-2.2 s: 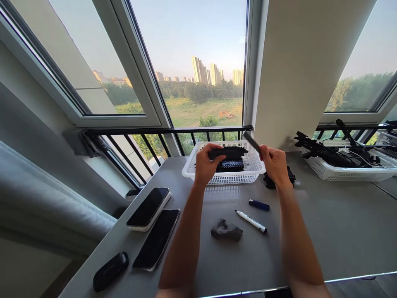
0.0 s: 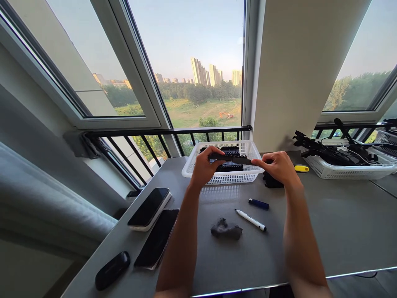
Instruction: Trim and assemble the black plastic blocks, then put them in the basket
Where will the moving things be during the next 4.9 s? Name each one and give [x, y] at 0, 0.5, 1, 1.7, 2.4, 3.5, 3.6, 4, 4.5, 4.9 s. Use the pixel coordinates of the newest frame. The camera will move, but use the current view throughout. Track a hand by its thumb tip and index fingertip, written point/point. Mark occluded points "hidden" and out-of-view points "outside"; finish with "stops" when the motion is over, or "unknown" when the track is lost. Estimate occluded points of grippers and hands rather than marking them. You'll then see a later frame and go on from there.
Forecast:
black plastic block: [226, 156] [229, 157] [231, 152] [220, 168] [223, 191] [225, 195] [226, 194] [230, 197] [234, 201] [229, 199]
metal file with yellow and black handle: [267, 163] [259, 156] [262, 155] [273, 186] [273, 216] [275, 220] stops
gray sanding cloth: [226, 230] [226, 230] [226, 230] [226, 230] [226, 230] [249, 202] [251, 197] [248, 197] [244, 195] [240, 199]
right hand: [251, 161]/[264, 171] [243, 160]/[244, 159] [242, 164]/[246, 161] [262, 184]/[264, 183] [254, 208]/[253, 206] [247, 193]/[243, 191] [251, 189]/[248, 189] [246, 191]/[247, 188] [245, 197]/[240, 190] [241, 203]/[234, 198]

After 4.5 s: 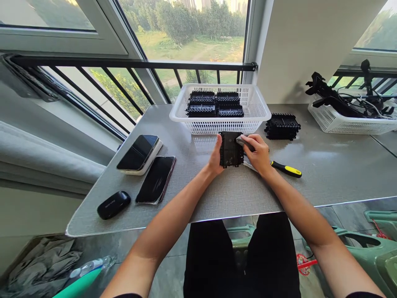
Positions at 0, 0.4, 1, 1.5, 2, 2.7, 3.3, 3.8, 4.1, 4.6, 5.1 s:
black plastic block: [231, 149] [226, 146] [232, 150] [231, 149] [221, 144] [222, 144] [221, 142] [236, 152] [237, 152] [228, 145] [238, 153]
gray sanding cloth: [244, 142] [239, 147] [245, 141] [244, 141] [242, 147] [245, 152] [243, 153] [250, 146] [249, 147] [241, 156] [251, 146]
left hand: [219, 135]/[234, 135] [211, 132]/[227, 132] [220, 133]/[238, 135] [217, 133]/[236, 134] [204, 131]/[223, 130] [205, 130]/[225, 130] [204, 129]/[223, 129] [230, 139]/[240, 140] [229, 139]/[241, 139] [212, 130]/[232, 135] [232, 139]/[244, 140]
right hand: [244, 144]/[239, 137] [239, 150]/[232, 145] [245, 143]/[242, 133] [245, 144]/[239, 135] [242, 149]/[236, 141] [243, 151]/[238, 147] [243, 154]/[238, 150] [246, 143]/[242, 139] [245, 144]/[241, 142] [237, 154]/[235, 156] [246, 142]/[241, 139]

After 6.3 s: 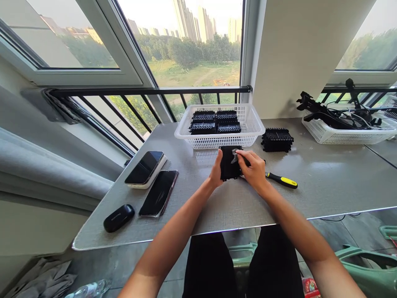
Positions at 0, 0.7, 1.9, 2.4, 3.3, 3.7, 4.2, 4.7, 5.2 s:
gray sanding cloth: [238, 158] [235, 168] [241, 161] [241, 162] [237, 159] [236, 160] [234, 162] [240, 161] [242, 159]
left hand: [221, 148]/[236, 151] [213, 145]/[231, 150] [227, 153]/[240, 156] [225, 152]/[242, 153] [221, 152]/[237, 153] [227, 154]/[238, 150] [224, 149]/[233, 145] [227, 151]/[236, 146] [222, 151]/[231, 145]
right hand: [239, 157]/[234, 153] [231, 166]/[227, 166] [236, 158]/[231, 155] [236, 159]/[231, 155] [239, 157]/[232, 154] [232, 162]/[224, 156] [235, 162]/[226, 160] [231, 159]/[231, 156] [236, 158]/[232, 154]

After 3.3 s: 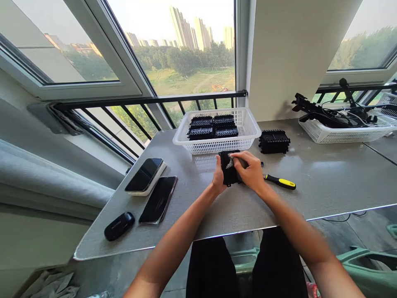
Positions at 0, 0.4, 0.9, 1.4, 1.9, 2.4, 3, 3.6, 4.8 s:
gray sanding cloth: [233, 162] [232, 164] [230, 165] [236, 164] [238, 163] [232, 170] [237, 164] [234, 170] [245, 161]
left hand: [218, 156]/[234, 157] [225, 158]/[234, 154] [221, 153]/[230, 148] [223, 155]/[232, 150] [219, 155]/[228, 149] [215, 154]/[224, 147] [222, 154]/[233, 150] [213, 152]/[231, 156] [226, 156]/[225, 155]
right hand: [235, 160]/[228, 158] [229, 166]/[220, 160] [232, 166]/[223, 164] [227, 163]/[227, 160] [232, 161]/[228, 158] [223, 170]/[223, 171] [229, 162]/[229, 162] [225, 169]/[224, 169] [237, 158]/[241, 160]

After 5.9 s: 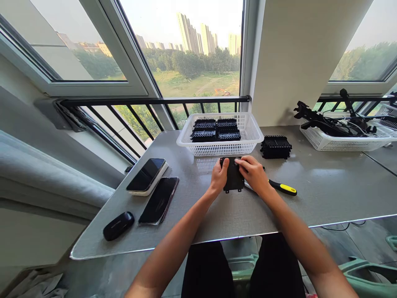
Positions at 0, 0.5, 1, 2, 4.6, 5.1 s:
black plastic block: [233, 175] [219, 166] [233, 175] [236, 175] [235, 177] [214, 159]
gray sanding cloth: [240, 164] [239, 178] [239, 164] [244, 163] [233, 171] [238, 173]
left hand: [227, 158]/[228, 163] [211, 152]/[215, 155] [230, 160]/[230, 165] [225, 158]/[231, 161] [220, 158]/[234, 164] [202, 153]/[206, 155]
right hand: [239, 166]/[231, 163] [235, 178]/[229, 179] [239, 166]/[231, 160] [241, 162]/[236, 156] [231, 172]/[223, 170] [234, 176]/[228, 174]

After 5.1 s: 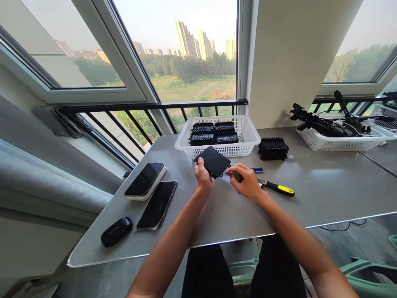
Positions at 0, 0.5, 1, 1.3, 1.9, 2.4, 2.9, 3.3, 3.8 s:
black plastic block: [213, 162] [227, 158] [232, 167] [224, 165] [223, 165] [233, 170] [224, 165] [234, 172] [219, 164]
gray sanding cloth: [236, 175] [240, 171] [247, 163] [242, 166] [241, 169] [250, 162] [242, 167] [252, 159] [235, 184]
left hand: [200, 156]/[205, 158] [227, 165]/[220, 154] [235, 169]/[232, 161] [226, 162]/[222, 156] [225, 161]/[222, 158] [235, 168]/[232, 163] [227, 162]/[224, 158] [236, 170]/[233, 163] [215, 166]/[214, 173]
right hand: [232, 178]/[226, 176] [241, 163]/[241, 161] [248, 157]/[247, 155] [240, 164]/[236, 162] [236, 171]/[234, 165] [243, 160]/[242, 155] [237, 166]/[234, 163] [249, 156]/[248, 153] [234, 167]/[230, 168]

